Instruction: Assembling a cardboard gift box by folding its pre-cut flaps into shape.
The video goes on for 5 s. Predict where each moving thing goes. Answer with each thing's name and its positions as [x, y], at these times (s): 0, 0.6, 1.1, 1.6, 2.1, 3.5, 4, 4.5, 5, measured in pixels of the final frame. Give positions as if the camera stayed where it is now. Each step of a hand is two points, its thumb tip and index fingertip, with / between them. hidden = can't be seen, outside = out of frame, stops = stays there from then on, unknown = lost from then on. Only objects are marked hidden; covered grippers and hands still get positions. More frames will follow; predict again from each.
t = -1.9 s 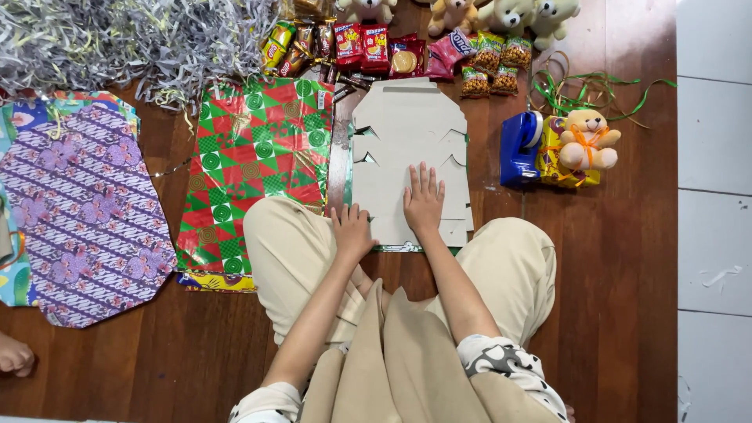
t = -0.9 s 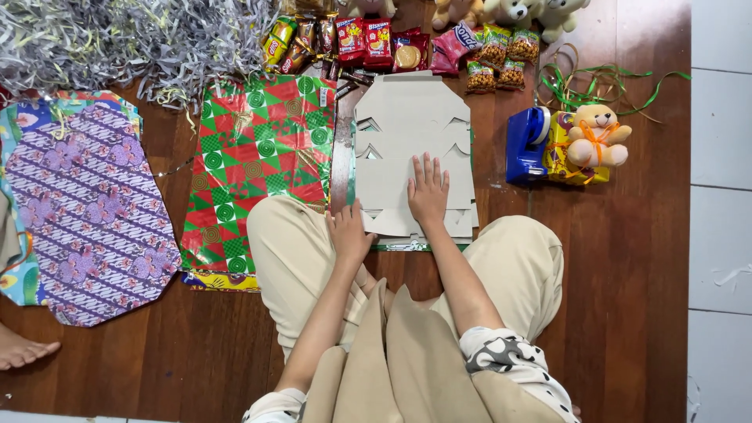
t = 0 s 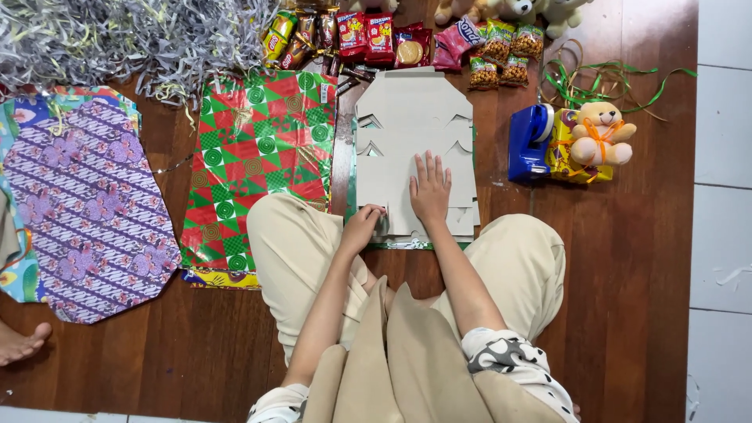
left hand: [379, 209]/[386, 210] [396, 223]/[381, 190] [397, 213]/[364, 188] [380, 203]/[360, 186] [402, 205]/[391, 187] [403, 193]/[397, 167] [405, 188]/[397, 163] [406, 188]/[397, 163] [407, 189]/[398, 169]
right hand: [411, 176]/[416, 155] [408, 179]/[416, 156] [407, 186]/[416, 163] [408, 185]/[417, 164] [414, 185]/[417, 168] [392, 152]/[389, 140] [382, 107]/[381, 130] [399, 139]/[399, 131] [388, 139]/[380, 124]

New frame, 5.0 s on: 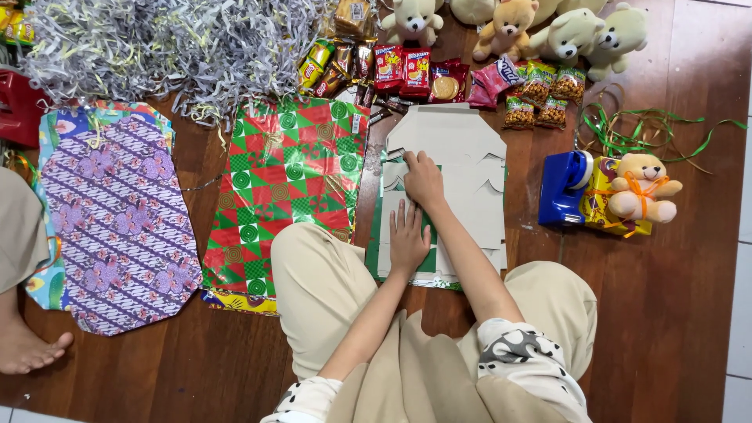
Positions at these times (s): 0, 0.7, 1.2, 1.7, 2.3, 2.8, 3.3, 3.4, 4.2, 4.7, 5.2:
left hand: [429, 225]/[422, 205] [424, 228]/[421, 204] [428, 226]/[421, 206] [429, 225]/[422, 205] [429, 224]/[421, 201] [428, 223]/[422, 198] [429, 223]/[422, 198] [428, 223]/[422, 197] [419, 227]/[414, 199] [441, 282]/[451, 279] [462, 300]/[461, 268]
right hand: [413, 173]/[406, 157] [413, 171]/[415, 147] [409, 165]/[416, 148] [405, 156]/[419, 136] [396, 150]/[418, 124] [397, 141]/[414, 122] [398, 139]/[409, 116] [398, 139]/[410, 116] [480, 247]/[486, 227] [495, 245]/[499, 246] [493, 243]/[498, 244]

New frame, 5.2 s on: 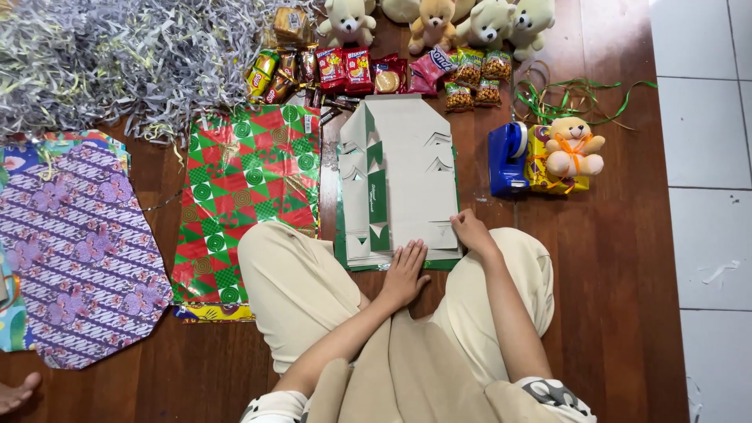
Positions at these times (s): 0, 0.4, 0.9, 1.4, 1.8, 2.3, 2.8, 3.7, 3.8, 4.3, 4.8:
left hand: [431, 276]/[426, 246] [413, 251]/[408, 230] [431, 268]/[428, 240] [432, 269]/[430, 242] [421, 246]/[428, 240] [416, 248]/[416, 224] stops
right hand: [451, 218]/[457, 219] [443, 212]/[438, 219] [436, 215]/[434, 209] [446, 211]/[455, 201] [448, 200]/[444, 195] [423, 207]/[416, 200] [442, 176]/[454, 160] [438, 177]/[450, 152] [435, 176]/[443, 152] [416, 156]/[420, 147] [418, 158]/[428, 135]

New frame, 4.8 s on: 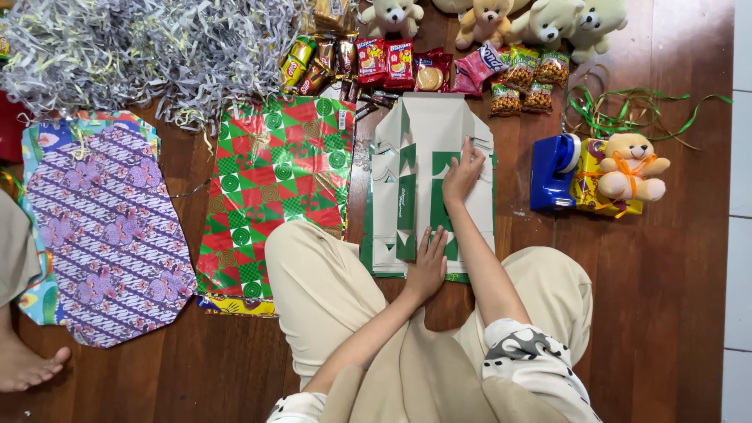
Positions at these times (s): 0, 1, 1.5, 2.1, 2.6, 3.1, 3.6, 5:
left hand: [445, 257]/[447, 233] [446, 253]/[448, 223] [459, 233]/[454, 215] [467, 226]/[455, 201] [467, 220]/[458, 192] [471, 220]/[460, 186] [472, 218]/[460, 187] [405, 235]/[402, 217]
right hand: [454, 159]/[469, 137] [445, 140]/[457, 128] [434, 138]/[449, 119] [438, 130]/[448, 110] [434, 125]/[446, 114] [433, 132]/[450, 108] [473, 237]/[468, 226] [465, 232]/[474, 209]

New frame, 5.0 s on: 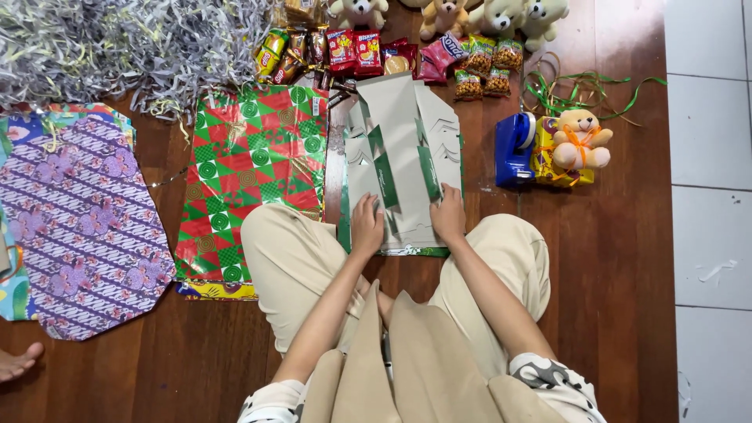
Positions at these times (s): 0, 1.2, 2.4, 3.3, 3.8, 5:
green and grey cardboard gift box: [401, 157] [408, 160] [420, 155] [376, 172] [372, 171] [372, 181]
left hand: [381, 210]/[377, 195] [377, 209]/[365, 187] [377, 205]/[375, 188] [381, 210]/[383, 206] [388, 198]/[389, 195] [394, 197]/[397, 196]
right hand: [437, 206]/[444, 185] [467, 212]/[464, 191] [405, 203]/[400, 189] [458, 208]/[458, 193] [436, 198]/[436, 193] [423, 195]/[429, 194]

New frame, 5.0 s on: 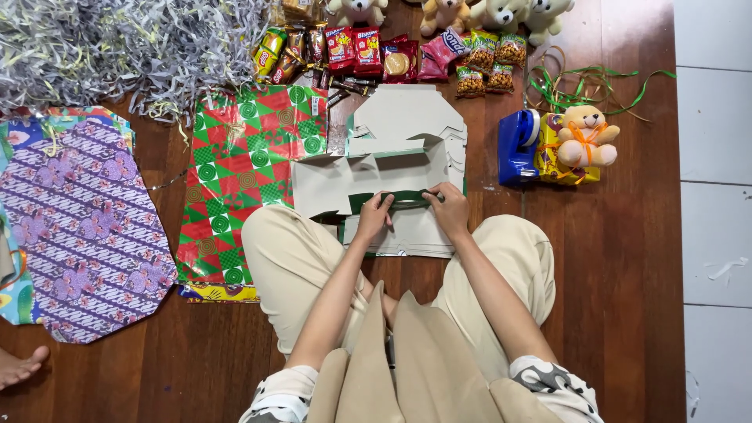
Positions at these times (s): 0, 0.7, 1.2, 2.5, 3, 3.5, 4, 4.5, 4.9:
green and grey cardboard gift box: [371, 180] [371, 180] [372, 179] [372, 177] [370, 172] [374, 167] [377, 167] stops
left hand: [394, 196]/[397, 194] [392, 195]/[397, 195] [392, 197]/[398, 196] [394, 196]/[399, 196] [401, 201]/[394, 194] [398, 202]/[389, 180] [372, 200]/[348, 186] [393, 204]/[392, 196] [392, 205]/[387, 205]
right hand: [423, 194]/[429, 193] [416, 199]/[421, 196] [417, 199]/[419, 199] [416, 196]/[420, 195] [408, 206]/[409, 205] [415, 199]/[417, 196] stops

